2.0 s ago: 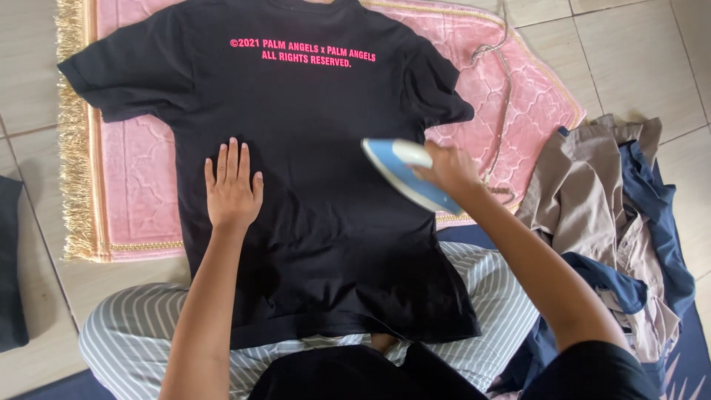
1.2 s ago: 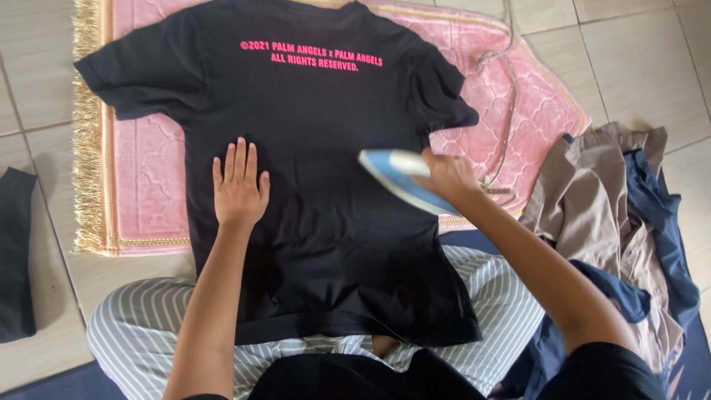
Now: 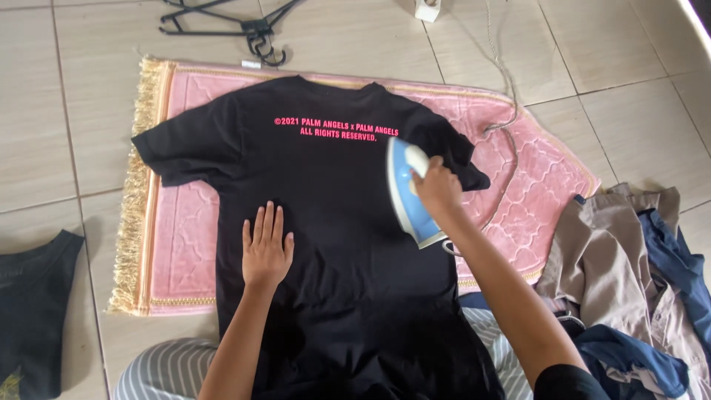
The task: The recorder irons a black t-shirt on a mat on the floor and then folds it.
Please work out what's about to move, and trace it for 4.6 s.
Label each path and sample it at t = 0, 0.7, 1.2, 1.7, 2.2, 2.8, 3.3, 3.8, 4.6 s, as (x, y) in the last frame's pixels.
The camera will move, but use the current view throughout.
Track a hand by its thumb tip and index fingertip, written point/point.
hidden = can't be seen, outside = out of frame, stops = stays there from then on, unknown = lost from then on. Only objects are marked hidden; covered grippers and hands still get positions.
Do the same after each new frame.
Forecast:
blue and white corded iron: (418, 191) (418, 159) (412, 153) (406, 143) (397, 145) (394, 127) (387, 174) (370, 163) (424, 190)
right hand: (412, 170)/(436, 167) (415, 130)/(439, 126) (403, 127)/(428, 128) (399, 119)/(421, 119) (390, 122)/(414, 115) (385, 97)/(408, 96) (377, 160)/(397, 144) (363, 150)/(383, 132) (416, 175)/(440, 167)

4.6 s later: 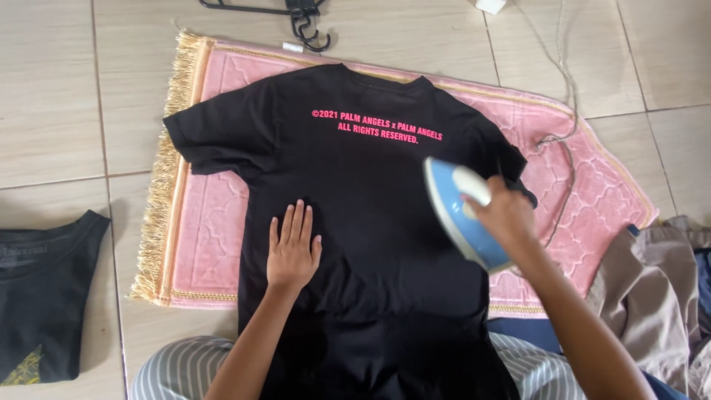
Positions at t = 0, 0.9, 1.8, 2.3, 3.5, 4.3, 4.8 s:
blue and white corded iron: (469, 213) (475, 191) (476, 156) (458, 150) (400, 168) (426, 217) (375, 209)
left hand: (318, 236)/(307, 208) (320, 237)/(308, 208) (319, 237)/(308, 208) (320, 238)/(309, 209) (313, 248)/(299, 215) (241, 286)/(227, 279) (252, 299)/(230, 289)
right hand: (463, 197)/(491, 191) (473, 162)/(497, 168) (473, 126)/(500, 126) (452, 120)/(477, 111) (377, 158)/(403, 142) (424, 227)/(447, 212) (360, 227)/(375, 205)

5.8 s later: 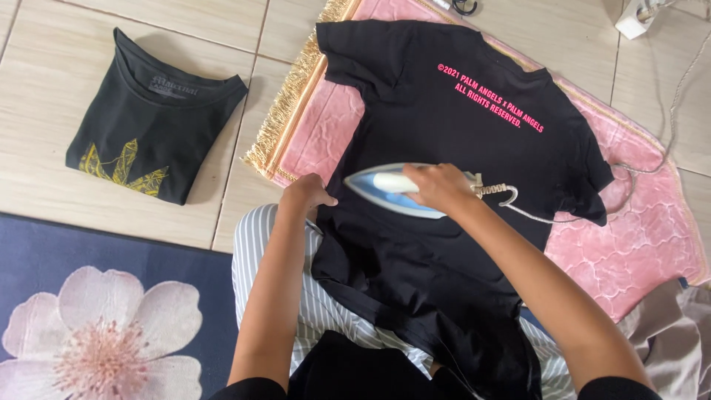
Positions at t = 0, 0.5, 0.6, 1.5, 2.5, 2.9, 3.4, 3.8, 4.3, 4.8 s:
black t-shirt with pink lettering: (444, 194) (444, 194) (444, 194) (444, 194) (428, 186) (439, 182) (444, 176) (453, 168) stops
blue and white corded iron: (405, 189) (397, 188) (397, 186) (391, 202) (391, 202) (391, 202) (391, 202) (391, 202) (401, 174) (417, 142)
left hand: (333, 205)/(320, 195) (327, 212)/(313, 204) (326, 212)/(312, 204) (300, 229)/(295, 225) (298, 229)/(286, 229) (295, 232)/(284, 231) (290, 237)/(276, 235) (304, 225)/(288, 227) (328, 203)/(317, 191) (323, 203)/(313, 200)
right hand: (402, 192)/(413, 172) (397, 193)/(412, 171) (398, 195)/(413, 170) outside (628, 212)/(659, 222) (639, 199)/(648, 203) (611, 155)/(619, 164) (582, 200)/(597, 184) (420, 185)/(429, 152) (400, 134)/(427, 129)

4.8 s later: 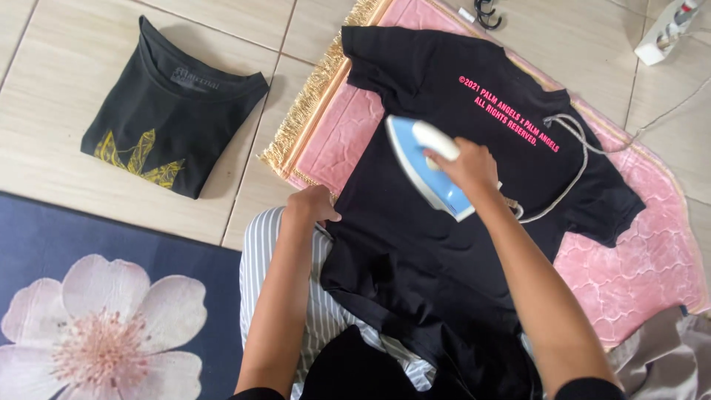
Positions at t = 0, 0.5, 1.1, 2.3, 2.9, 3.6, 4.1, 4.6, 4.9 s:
blue and white corded iron: (431, 164) (413, 161) (476, 216) (509, 102) (496, 91) (482, 140) (469, 161) (459, 168) (459, 176)
left hand: (335, 221)/(325, 216) (335, 224)/(327, 213) (336, 219)/(324, 206) (437, 197)/(423, 155) (437, 195)/(425, 156) (430, 194)/(423, 155) (389, 154)/(375, 143) (381, 161)/(379, 159) (383, 168)/(373, 159)
right hand: (423, 160)/(449, 158) (403, 156)/(428, 150) (477, 217)/(499, 205) (510, 72)/(531, 87) (495, 63)/(513, 77) (477, 119)/(496, 128) (463, 146)/(489, 147) (453, 152)/(478, 151) (460, 174)/(485, 169)

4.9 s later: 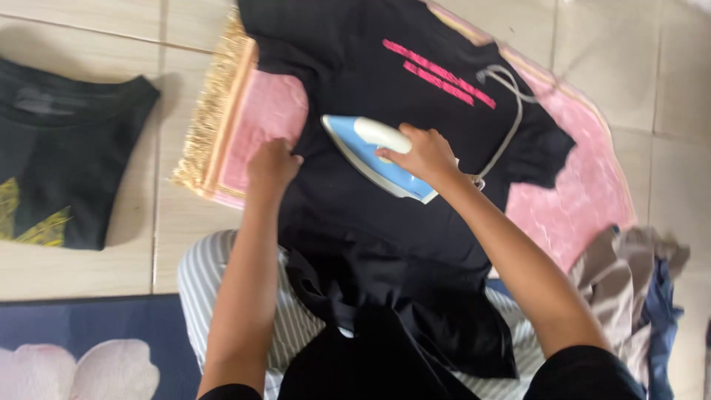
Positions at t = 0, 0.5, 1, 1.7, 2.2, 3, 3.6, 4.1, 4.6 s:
black t-shirt with pink lettering: (402, 178) (402, 178) (402, 178) (402, 178) (402, 178) (402, 178) (400, 196) (392, 273) (509, 309)
blue and white corded iron: (380, 156) (475, 182) (470, 239) (671, 139) (629, 178) (641, 182) stops
left hand: (300, 159)/(286, 150) (356, 169)/(350, 129) (354, 180)/(352, 137) (354, 180)/(354, 139) (349, 179)/(350, 138) (344, 182)/(342, 141) (315, 195)/(310, 162) (303, 279)/(289, 214) (611, 215)/(618, 113)
right hand: (377, 157)/(403, 145) (479, 179)/(498, 176) (485, 245)/(489, 239) (660, 152)/(676, 150) (618, 185)/(625, 189) (534, 202)/(564, 215) (452, 250)/(439, 228) (418, 387)/(416, 323) (574, 352)/(566, 330)

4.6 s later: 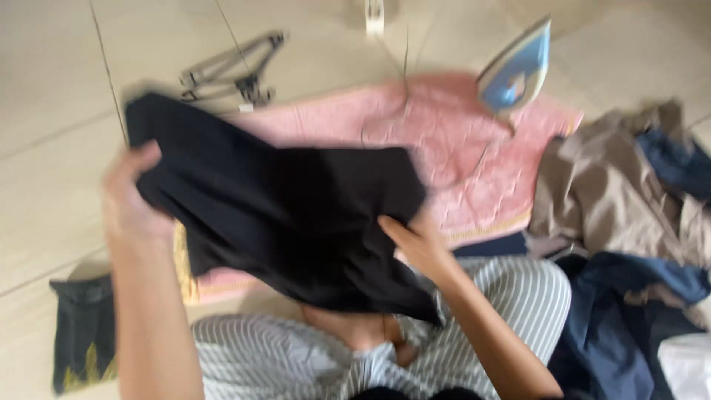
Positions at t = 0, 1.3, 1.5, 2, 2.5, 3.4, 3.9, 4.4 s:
black t-shirt with pink lettering: (294, 217) (363, 267) (335, 263) (315, 246) (297, 237) (369, 249) (310, 34) (329, 213)
left hand: (151, 152)/(158, 123) (277, 279)/(271, 254) (240, 291)/(254, 262) (204, 262)/(223, 239) (188, 221)/(223, 128) (64, 229)/(56, 183) outside (223, 249)/(218, 241)
right hand: (382, 220)/(377, 211) outside/(363, 385) (440, 307)/(419, 297) (443, 184)/(436, 177) (317, 200)/(324, 206) (567, 192)/(559, 156) outside (445, 212)/(439, 220)

